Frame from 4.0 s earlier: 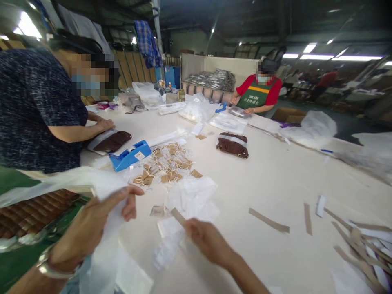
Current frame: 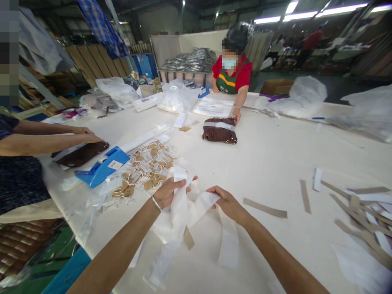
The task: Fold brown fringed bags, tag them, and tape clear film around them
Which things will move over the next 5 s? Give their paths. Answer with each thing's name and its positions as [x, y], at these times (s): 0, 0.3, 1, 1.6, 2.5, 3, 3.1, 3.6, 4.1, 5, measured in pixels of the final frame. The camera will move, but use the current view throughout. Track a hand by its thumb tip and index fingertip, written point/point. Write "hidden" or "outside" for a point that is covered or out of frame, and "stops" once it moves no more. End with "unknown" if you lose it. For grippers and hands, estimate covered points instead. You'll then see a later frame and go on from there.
bundle of translucent film strips: [180, 204] [183, 208] [184, 208] [188, 212] [201, 210] [186, 196] [181, 192] [133, 193] [45, 232] [130, 234]
brown cardboard strip: [188, 238] [188, 238] [188, 238] [188, 238] [188, 238] [188, 238] [191, 236] [200, 229] [206, 225] [205, 222]
left hand: [187, 182]/[190, 177] [190, 184]/[195, 183] [193, 191]/[194, 191] [199, 195]/[200, 194] [215, 181]/[214, 180] [175, 150]/[174, 150] [165, 145]/[164, 145] [87, 150]/[90, 145] outside/[9, 186] [135, 226]/[141, 227]
right hand: [217, 202]/[207, 196] [212, 202]/[197, 200] [202, 183]/[197, 179] [212, 181]/[207, 178] [195, 230]/[193, 219] [194, 233]/[193, 223] [195, 233]/[194, 225] [186, 250]/[191, 250] [220, 233]/[218, 235] [172, 190]/[173, 193]

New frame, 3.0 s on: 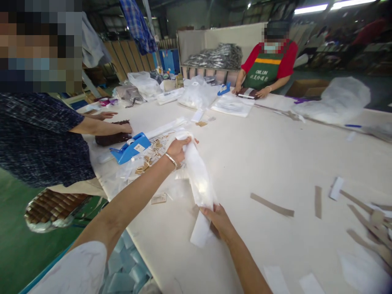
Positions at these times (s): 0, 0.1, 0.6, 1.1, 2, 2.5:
bundle of translucent film strips: [198, 178] [194, 174] [160, 165] [111, 173] [152, 198] [161, 194]
brown cardboard strip: [214, 229] [214, 225] [213, 212] [213, 205] [213, 199] [214, 195]
left hand: [193, 137]/[193, 138] [185, 132]/[184, 133] [136, 125]/[137, 122] [87, 139]/[96, 140] [158, 190]/[162, 192] [170, 184]/[175, 183]
right hand: [202, 208]/[201, 202] [203, 209]/[203, 204] [194, 219]/[199, 221] [224, 215]/[222, 217] [187, 172]/[187, 175] [181, 188]/[179, 194]

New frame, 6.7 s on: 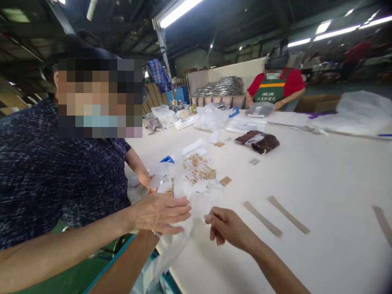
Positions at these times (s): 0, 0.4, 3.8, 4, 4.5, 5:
bundle of translucent film strips: [178, 233] [183, 259] hidden [178, 291] [180, 263] [168, 217]
right hand: [206, 212]/[206, 220] [200, 225]/[192, 224] unknown

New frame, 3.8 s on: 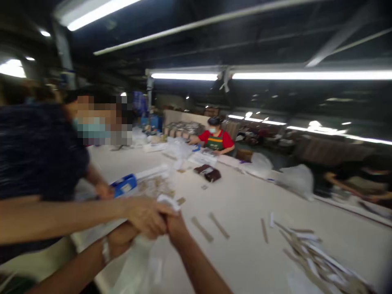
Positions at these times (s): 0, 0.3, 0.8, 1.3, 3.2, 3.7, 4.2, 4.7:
bundle of translucent film strips: hidden [132, 264] [137, 245] [133, 212] hidden hidden hidden hidden

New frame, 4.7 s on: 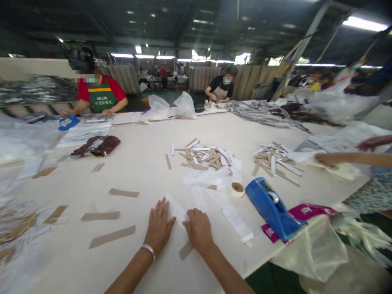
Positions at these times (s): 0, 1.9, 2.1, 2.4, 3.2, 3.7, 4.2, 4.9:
translucent film strip: [177, 209] hidden hidden [184, 218] [176, 209] [161, 220] [168, 219] [174, 229]
right hand: [187, 223]/[188, 217] [213, 147]/[211, 145] [210, 151]/[209, 148] [196, 187]/[194, 182] [184, 213]/[184, 204] [170, 211]/[171, 214] [167, 215]/[172, 210] [195, 205]/[195, 204]

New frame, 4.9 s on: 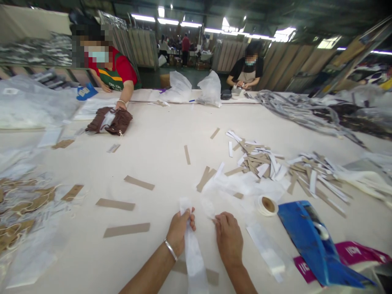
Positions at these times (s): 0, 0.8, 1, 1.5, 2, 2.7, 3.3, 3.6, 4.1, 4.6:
translucent film strip: [193, 245] [205, 249] [204, 250] [191, 242] [199, 253] [197, 251] [194, 253] [190, 252] [179, 246] [171, 256]
translucent film strip: hidden hidden hidden hidden [188, 194] [188, 194] [188, 194] [188, 194] [191, 215] [188, 219]
left hand: [191, 209]/[192, 210] [198, 211]/[204, 218] [203, 217]/[203, 217] [190, 205]/[192, 204] [198, 221]/[201, 212] [186, 207]/[198, 211] [185, 213]/[190, 209] [177, 207]/[181, 204] [170, 205]/[173, 203] [172, 213]/[175, 213]
right hand: [218, 220]/[218, 217] [212, 262]/[205, 249] [222, 238]/[213, 227] [217, 209]/[212, 212] [202, 215]/[200, 221] [195, 221]/[197, 232] [188, 223]/[189, 230] [187, 231]/[190, 237] [197, 219]/[198, 217] [201, 219]/[197, 219]

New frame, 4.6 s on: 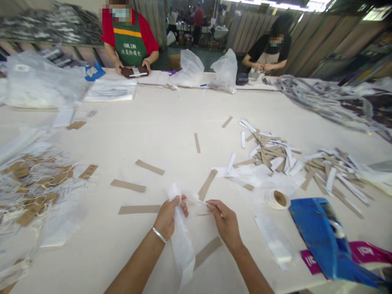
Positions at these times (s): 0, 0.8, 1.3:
translucent film strip: [182, 235] [197, 248] [203, 241]
translucent film strip: [199, 204] [196, 220] hidden
left hand: [182, 197]/[185, 198] [187, 197]/[200, 203] [198, 203]/[202, 200]
right hand: [212, 206]/[207, 205] [205, 224]/[199, 216] [229, 248]/[220, 239]

